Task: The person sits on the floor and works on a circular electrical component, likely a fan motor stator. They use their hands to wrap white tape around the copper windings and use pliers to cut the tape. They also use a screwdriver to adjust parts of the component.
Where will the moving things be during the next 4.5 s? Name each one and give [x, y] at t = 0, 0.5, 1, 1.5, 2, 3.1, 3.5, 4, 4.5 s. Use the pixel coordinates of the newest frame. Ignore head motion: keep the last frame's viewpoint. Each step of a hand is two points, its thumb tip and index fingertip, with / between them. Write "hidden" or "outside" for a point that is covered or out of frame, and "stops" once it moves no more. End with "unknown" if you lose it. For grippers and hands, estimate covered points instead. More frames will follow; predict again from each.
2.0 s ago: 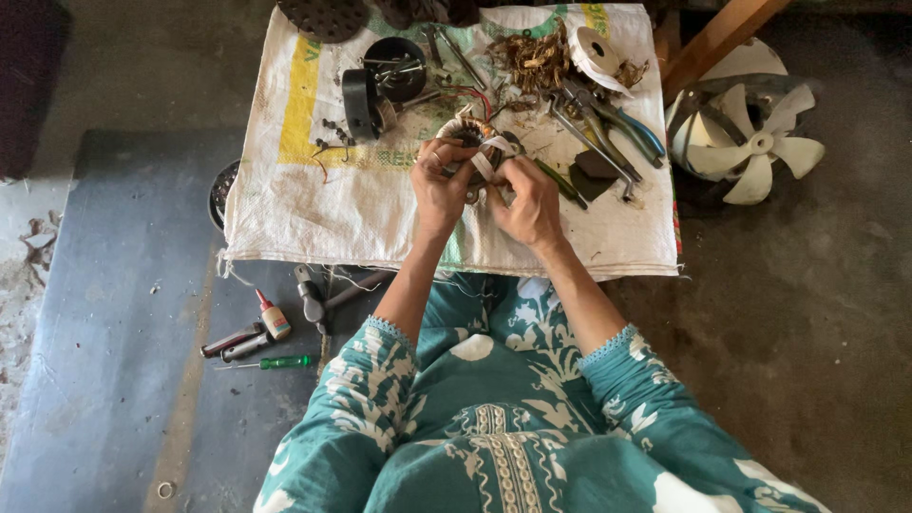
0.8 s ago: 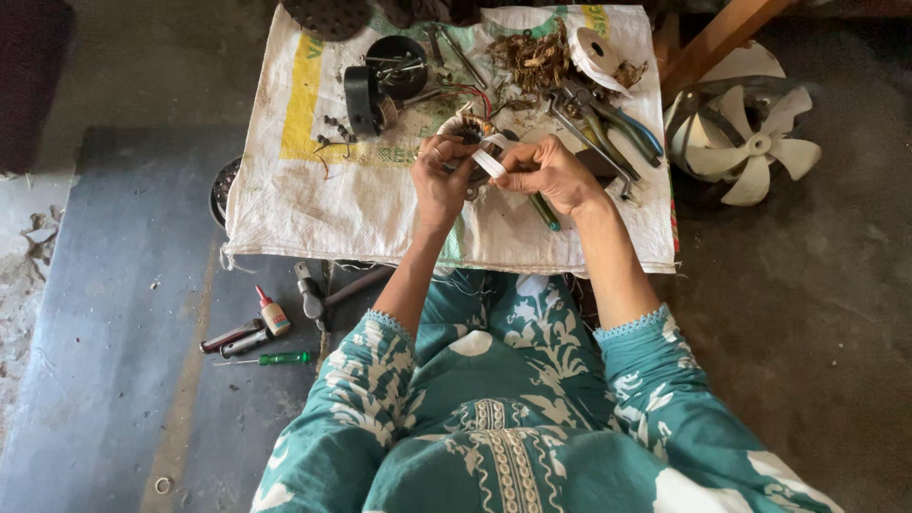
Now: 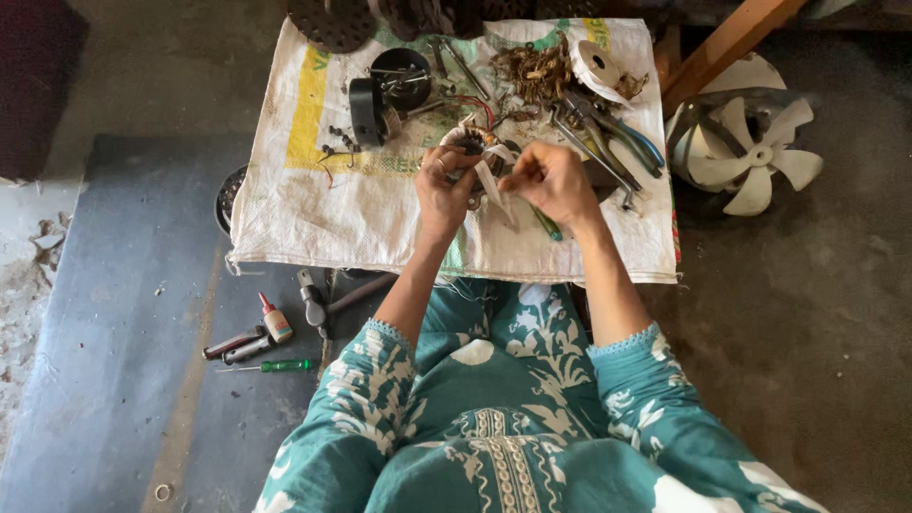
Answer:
strip of white cloth tape: [492, 188] [492, 180] [480, 114] [488, 112] [508, 104] [520, 129] [499, 147] stops
left hand: [475, 170]/[477, 156] [478, 172]/[478, 158] [477, 174]/[481, 159] [480, 177]/[483, 162] [481, 183]/[486, 165] [496, 183]/[487, 156] [482, 184]/[483, 142] [492, 185]/[484, 142] [491, 175]/[488, 157]
right hand: [504, 178]/[524, 176] [485, 135]/[503, 139] [471, 63]/[487, 81] [516, 63]/[526, 79] [526, 34]/[531, 55] [538, 98]/[546, 91] [490, 165]/[499, 168] [499, 160]/[506, 163] [507, 168]/[510, 170]

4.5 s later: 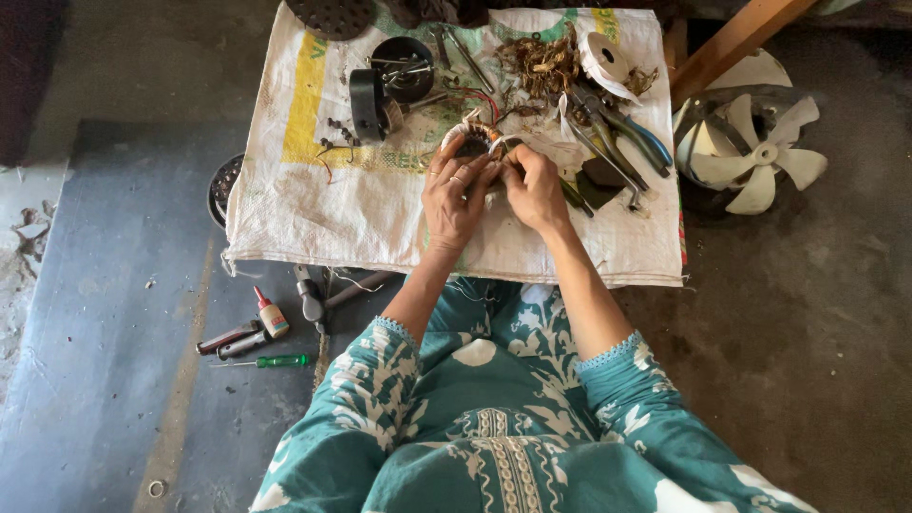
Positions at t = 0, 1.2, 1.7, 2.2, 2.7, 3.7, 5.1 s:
strip of white cloth tape: [502, 144] [483, 170] [484, 170] [485, 155] [484, 144] [482, 121] [482, 123]
left hand: [490, 171]/[488, 153] [498, 175]/[478, 136] [508, 184]/[480, 133] [505, 194]/[445, 132] [461, 198]/[461, 96] [485, 138]/[490, 117] [462, 133]/[472, 106]
right hand: [507, 163]/[509, 165] [495, 141]/[491, 139] [497, 129]/[496, 137] [479, 137]/[494, 135] [480, 150]/[499, 156] [477, 96]/[491, 95] [483, 107]/[484, 117]

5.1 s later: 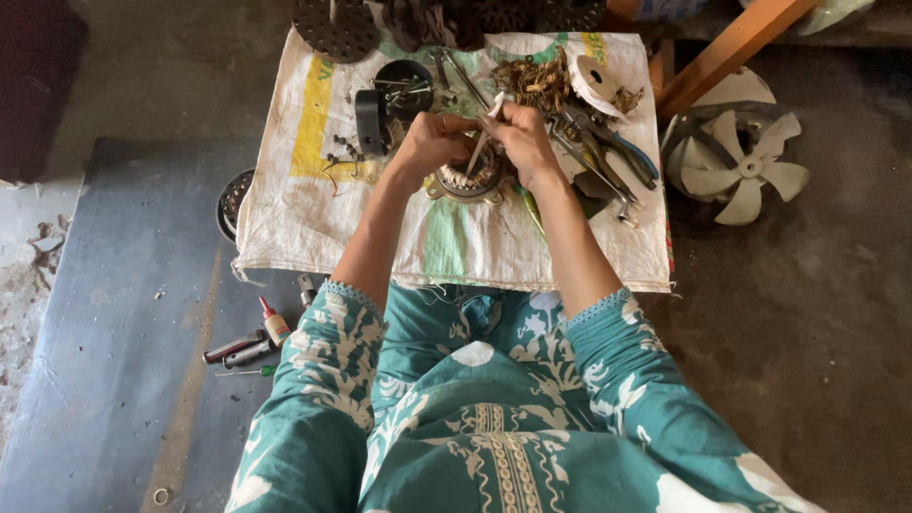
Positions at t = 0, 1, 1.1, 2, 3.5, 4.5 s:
strip of white cloth tape: [484, 137] [484, 115] [489, 133] [481, 121] [513, 144] [513, 135]
left hand: [465, 146]/[475, 121] [481, 149]/[482, 147] [475, 138]/[476, 137] [482, 139]/[474, 142] [479, 129]/[479, 130] [490, 128]/[477, 138]
right hand: [485, 122]/[486, 132] [501, 66]/[489, 67] [495, 88]/[489, 84] [483, 69]/[490, 78] [509, 155]/[513, 167] [481, 161]/[488, 160]

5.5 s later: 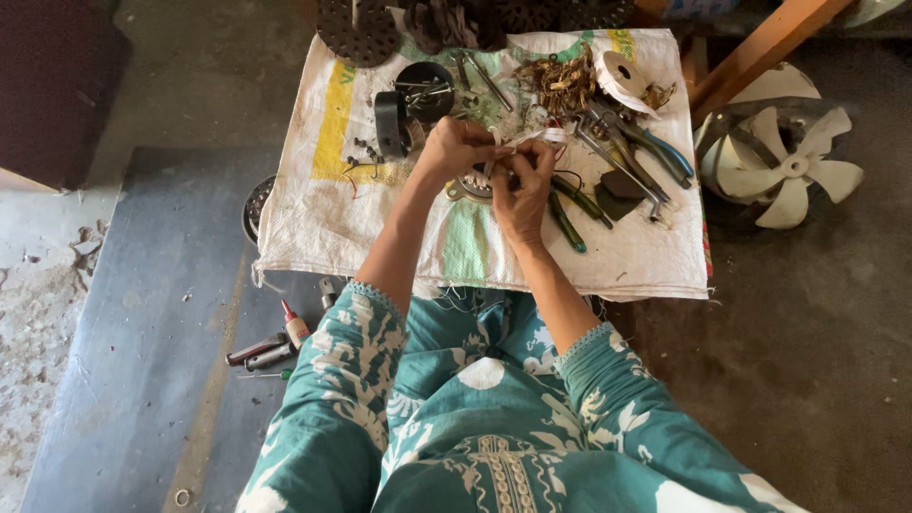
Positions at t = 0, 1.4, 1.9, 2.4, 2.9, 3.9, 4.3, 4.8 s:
strip of white cloth tape: [522, 141] [522, 137] [520, 135] [508, 117] [511, 145] [511, 165] [520, 162] [500, 153]
left hand: [497, 152]/[491, 139] [505, 141]/[494, 135] [508, 140]/[497, 134] [507, 65]/[511, 50] [510, 99]/[498, 111] [521, 157]/[534, 135] [517, 174]/[525, 155] [526, 139]/[514, 130]
right hand: [499, 166]/[497, 168] [485, 168]/[496, 174] [479, 165]/[490, 174] [482, 165]/[492, 174] [481, 166]/[491, 171] [479, 167]/[478, 163] stops

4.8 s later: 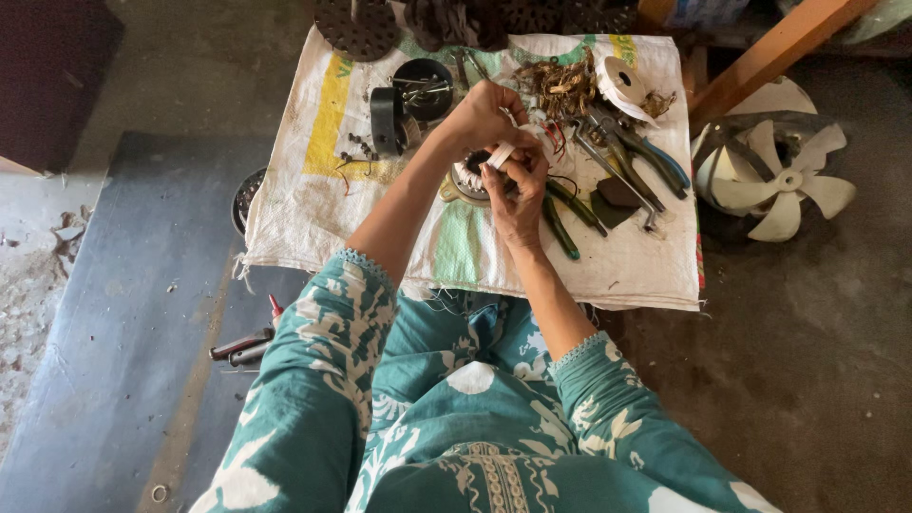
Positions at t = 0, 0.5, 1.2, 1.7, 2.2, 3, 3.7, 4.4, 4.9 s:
strip of white cloth tape: [503, 152] [498, 140] [489, 147] [488, 133] [493, 130] [499, 130] [496, 132] [492, 142] [516, 180]
left hand: [530, 139]/[518, 130] [520, 115]/[513, 107] [499, 78]/[473, 60] [505, 196]/[468, 132] [490, 185]/[475, 159] [485, 186]/[475, 161] [487, 183]/[476, 160] [494, 174]/[484, 156] [488, 180]/[490, 167]
right hand: [484, 167]/[486, 162] [476, 165]/[491, 151] [490, 133]/[488, 138] [481, 110]/[490, 121] [489, 102]/[495, 113] [495, 98]/[503, 114] [489, 104]/[499, 116] [483, 134]/[489, 141] [512, 204]/[510, 197]

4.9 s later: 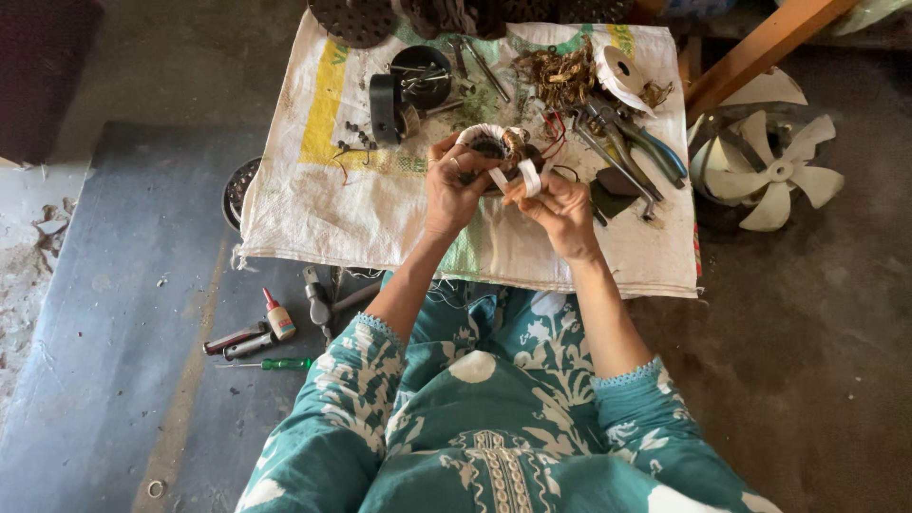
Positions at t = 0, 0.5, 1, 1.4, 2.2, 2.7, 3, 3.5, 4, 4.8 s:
strip of white cloth tape: [524, 177] [520, 205] [531, 220] [536, 230] [520, 217] [498, 196] [496, 190] [499, 195] stops
right hand: [520, 201]/[519, 194] [542, 228]/[533, 226] [576, 225]/[572, 244] [599, 216]/[608, 228] [557, 185]/[558, 188] [496, 209]/[505, 214] [489, 232]/[493, 226] [524, 198]/[528, 202] [538, 177]/[534, 170] [532, 177]/[525, 170]

